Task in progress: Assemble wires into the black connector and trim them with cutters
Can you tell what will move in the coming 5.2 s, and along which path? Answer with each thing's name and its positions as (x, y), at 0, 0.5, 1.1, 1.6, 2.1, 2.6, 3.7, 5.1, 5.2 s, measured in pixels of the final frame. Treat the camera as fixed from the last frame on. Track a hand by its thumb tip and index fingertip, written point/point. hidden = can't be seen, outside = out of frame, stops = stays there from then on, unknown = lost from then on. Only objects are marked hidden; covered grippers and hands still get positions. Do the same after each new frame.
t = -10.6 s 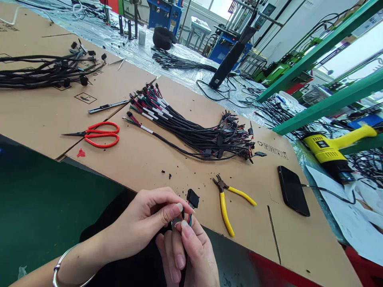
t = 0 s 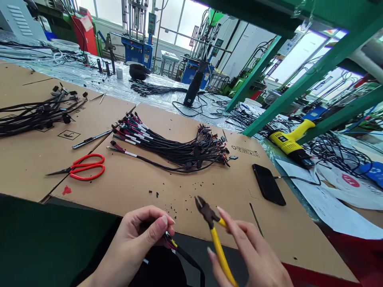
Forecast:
black cable harness with connectors: (172, 242) (179, 238) (178, 243) (175, 245) (174, 245) (167, 245) (163, 256) (165, 235) (165, 234)
yellow-handled cutters: (215, 229) (219, 207) stops
left hand: (171, 216)/(172, 226) (177, 227)/(183, 233) (173, 236)/(188, 232) (169, 240)/(182, 246) (173, 225)/(171, 238) (167, 233)/(172, 237) (165, 257)/(167, 250) (158, 225)/(157, 232) (158, 224)/(157, 233)
right hand: (215, 247)/(217, 208) (196, 233)/(195, 224) (177, 241)/(175, 251) (174, 245)/(171, 250) (179, 243)/(177, 248) (165, 243)/(164, 245) (168, 253)/(163, 269) (165, 238)/(155, 240) (163, 240)/(155, 242)

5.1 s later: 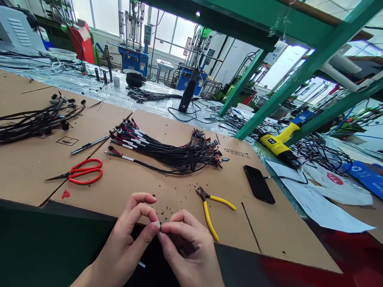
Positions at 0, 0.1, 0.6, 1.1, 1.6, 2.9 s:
black cable harness with connectors: (160, 229) (160, 228) (154, 229) (157, 243) (148, 229) (158, 218)
left hand: (154, 220)/(153, 227) (153, 219)/(153, 228) (149, 228)/(154, 225) (157, 243)/(163, 242) (137, 205)/(152, 217) (169, 220)/(170, 214)
right hand: (160, 231)/(151, 234) (158, 233)/(151, 236) (163, 234)/(158, 239) (163, 236)/(155, 252) (154, 238)/(145, 241) (170, 233)/(183, 228)

